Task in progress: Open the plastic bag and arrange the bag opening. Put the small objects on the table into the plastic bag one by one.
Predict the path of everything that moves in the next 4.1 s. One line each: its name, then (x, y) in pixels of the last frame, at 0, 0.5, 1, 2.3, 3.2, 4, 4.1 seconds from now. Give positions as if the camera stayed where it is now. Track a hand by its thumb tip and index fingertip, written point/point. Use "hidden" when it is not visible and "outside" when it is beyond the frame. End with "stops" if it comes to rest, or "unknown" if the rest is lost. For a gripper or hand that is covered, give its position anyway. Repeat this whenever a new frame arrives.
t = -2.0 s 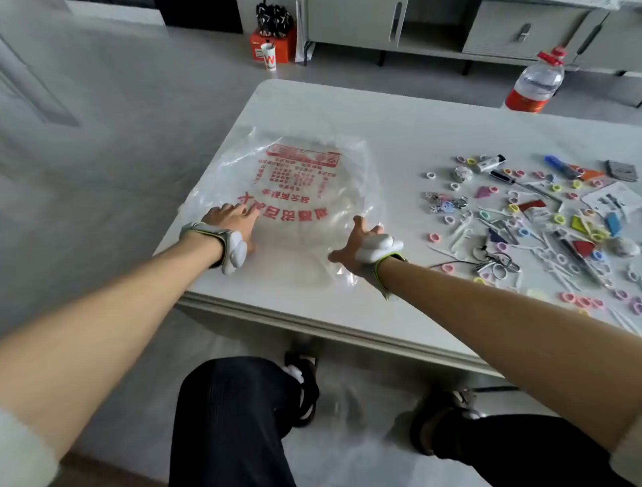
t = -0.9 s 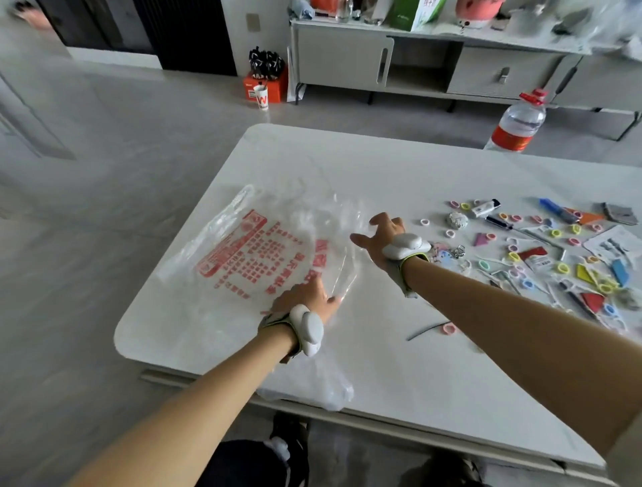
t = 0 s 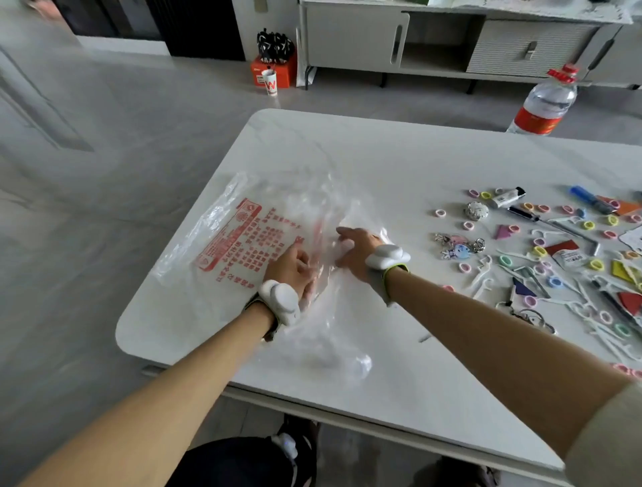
clear plastic bag with red print: (273, 259) (304, 274) (321, 286) (285, 282) (294, 286) (322, 294) (324, 296)
thin black tie: (425, 337) (425, 337) (425, 337) (425, 337) (425, 337) (469, 337) (465, 336)
left hand: (316, 266)/(311, 264) (364, 264)/(375, 258) (267, 242)/(253, 230) (320, 271)/(318, 273) (324, 269)/(337, 253) (371, 268)/(378, 265) (372, 268)/(382, 264)
right hand: (334, 264)/(335, 232) (375, 262)/(361, 257) (362, 244)/(356, 254) (349, 289)/(335, 275) (371, 323)/(363, 289) (459, 332)/(463, 327) (459, 329)/(461, 326)

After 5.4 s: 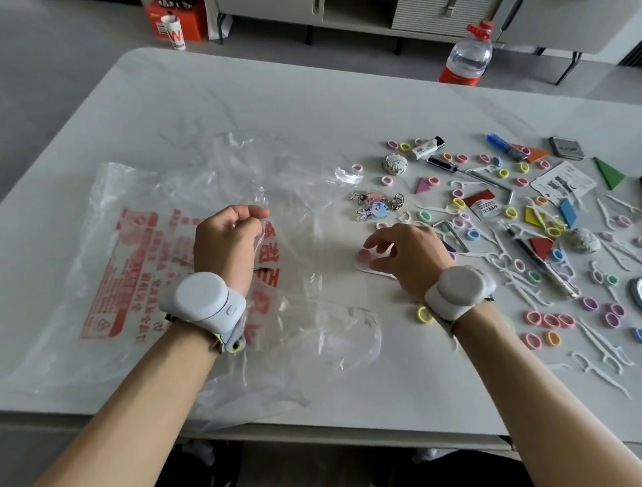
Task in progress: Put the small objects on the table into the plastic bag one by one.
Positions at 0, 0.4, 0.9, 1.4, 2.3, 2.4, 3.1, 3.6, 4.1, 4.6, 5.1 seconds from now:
clear plastic bag with red print: (201, 276) (203, 277) (203, 275) (203, 277) (207, 276) (207, 276) (206, 276) (207, 277) (207, 278) (202, 278) (240, 282)
pink plastic ring: (383, 298) (383, 298) (383, 298) (383, 298) (388, 276) (382, 278) hidden hidden hidden hidden hidden
white floss pick: (376, 272) (376, 272) (376, 272) (376, 272) (375, 282) (368, 288) (393, 255) (384, 262) (329, 235) hidden hidden
left hand: (255, 229)/(270, 215) (259, 230)/(274, 216) (260, 229)/(275, 215) (260, 230)/(276, 216) (264, 230)/(279, 217) (264, 231)/(281, 218) (265, 230)/(280, 216) (264, 232)/(279, 219) (258, 229)/(273, 216) (250, 228)/(265, 217) (281, 244)/(302, 218)
right hand: (364, 258)/(365, 248) (376, 258)/(384, 259) (382, 261)/(374, 255) (395, 261)/(390, 246) (385, 277)/(382, 276) (379, 278)/(376, 277) (414, 251)/(412, 247) (399, 253)/(395, 249) (336, 241)/(338, 248) (317, 247)/(316, 235) (360, 276)/(354, 265)

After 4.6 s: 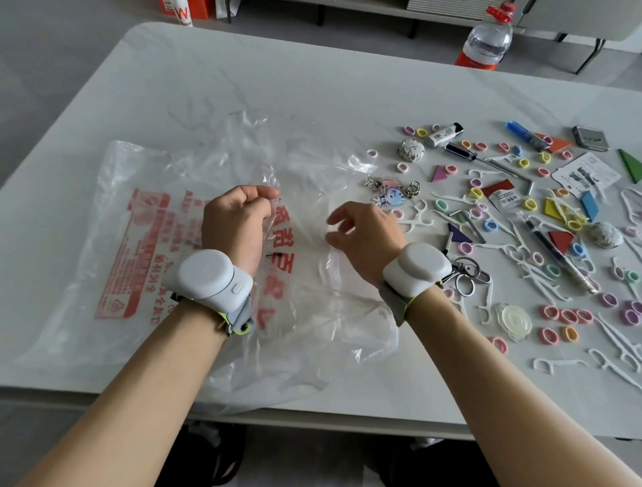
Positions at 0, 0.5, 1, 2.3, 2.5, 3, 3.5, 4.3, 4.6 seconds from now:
clear plastic bag with red print: (216, 261) (254, 266) (270, 272) (266, 271) (265, 269) (258, 269) (257, 263) stops
yellow plastic ring: hidden hidden (443, 311) (390, 259) hidden hidden hidden hidden hidden
left hand: (265, 211)/(281, 200) (296, 229)/(318, 203) (313, 236)/(334, 207) (305, 244)/(329, 210) (303, 238)/(322, 207) (280, 250)/(297, 202) (293, 229)/(300, 188) (297, 213)/(310, 190) (297, 212)/(311, 191)
right hand: (332, 233)/(330, 221) (374, 264)/(370, 253) (431, 301)/(457, 281) (370, 251)/(378, 252) (331, 259)/(322, 244) (337, 253)/(350, 202) (407, 201)/(395, 175) (419, 199)/(414, 191) (426, 182)/(425, 179)

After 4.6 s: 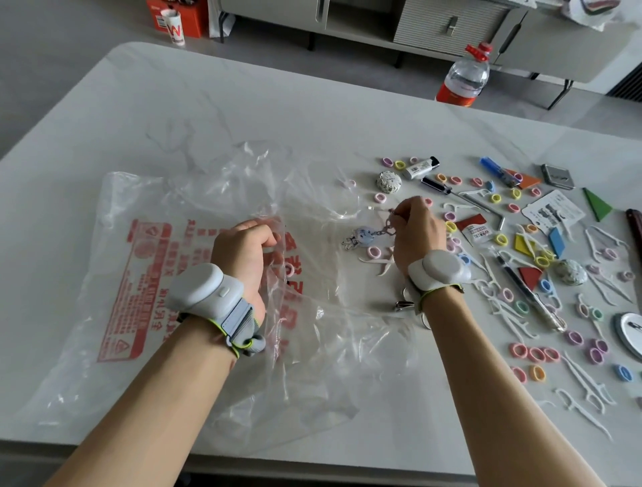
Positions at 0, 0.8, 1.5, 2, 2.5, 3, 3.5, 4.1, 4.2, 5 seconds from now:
blue and pink cartoon keychain: (367, 235) (310, 272) hidden hidden hidden hidden hidden hidden hidden hidden
white floss pick: (375, 261) (375, 261) (375, 261) (380, 263) (385, 264) (390, 266) (394, 261) (365, 256) (362, 264) (349, 247)
left hand: (269, 245)/(284, 225) (263, 247)/(282, 214) (259, 265)/(277, 214) (263, 263)/(279, 213) (263, 263)/(282, 213) (263, 261)/(279, 210) (265, 263)/(282, 211) (267, 262)/(282, 209) (267, 261)/(282, 210) (269, 255)/(278, 209)
right hand: (402, 217)/(400, 213) (318, 248)/(307, 248) (328, 264)/(312, 256) (367, 255)/(368, 253) (378, 233)/(383, 234) (388, 251)/(386, 241) (390, 267)/(384, 256) (376, 256)/(376, 250) (375, 256)/(374, 251) (351, 252)/(344, 251)

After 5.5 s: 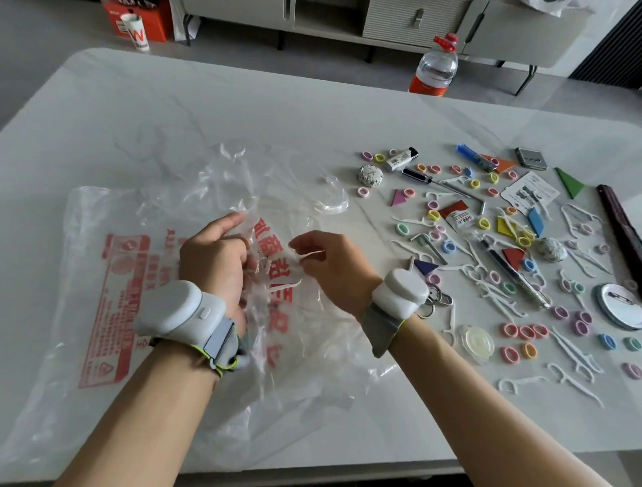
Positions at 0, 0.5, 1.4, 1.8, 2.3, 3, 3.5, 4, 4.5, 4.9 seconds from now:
clear plastic bag with red print: (203, 311) (214, 311) (242, 313) (243, 313) (237, 309) (236, 305) (236, 294) (234, 295) (234, 295) (229, 297)
bunch of metal key rings: (435, 297) (426, 295) (413, 291) (394, 286) (328, 267) (291, 279) stops
crumpled foil ball: (370, 176) (370, 176) (370, 176) (370, 176) (370, 176) (370, 176) hidden hidden hidden (387, 194)
left hand: (243, 259)/(252, 207) (260, 261)/(268, 209) (280, 265)/(291, 218) (281, 265)/(291, 220) (279, 262)/(293, 219) (268, 261)/(276, 216) (261, 250)/(262, 210) (259, 249)/(262, 211) (262, 249)/(264, 209) (262, 246)/(267, 207)
right hand: (301, 265)/(284, 250) (348, 273)/(345, 258) (416, 296)/(419, 275) (401, 293)/(409, 279) (325, 281)/(321, 264) (390, 240)/(376, 228) (348, 177)/(347, 176) (336, 178)/(331, 181) (362, 173)/(362, 169) (376, 195)/(376, 200)

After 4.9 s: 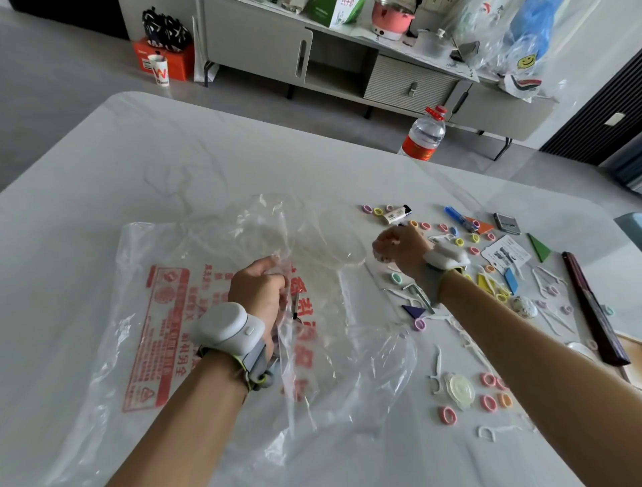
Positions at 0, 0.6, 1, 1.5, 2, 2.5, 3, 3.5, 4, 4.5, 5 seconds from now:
dark purple triangle piece: (413, 311) (411, 312) (410, 312) (409, 312) (401, 308) (404, 296) (306, 331) (312, 333) stops
purple plastic ring: (419, 324) (419, 324) hidden hidden hidden hidden (313, 339) (325, 356) hidden hidden hidden
left hand: (277, 287)/(284, 252) (280, 290)/(298, 270) (292, 299)/(310, 269) (298, 302)/(308, 265) (297, 302)/(308, 264) (296, 299)/(305, 262) (293, 298)/(302, 261) (298, 303)/(307, 266) stops
right hand: (376, 246)/(375, 251) (306, 292)/(289, 283) (396, 299)/(387, 289) (412, 320)/(413, 306) (394, 315)/(398, 305) (389, 301)/(392, 297) (312, 325)/(305, 307) (399, 337)/(400, 323) (442, 384)/(450, 363) (427, 364)/(460, 369) (443, 355)/(449, 366)

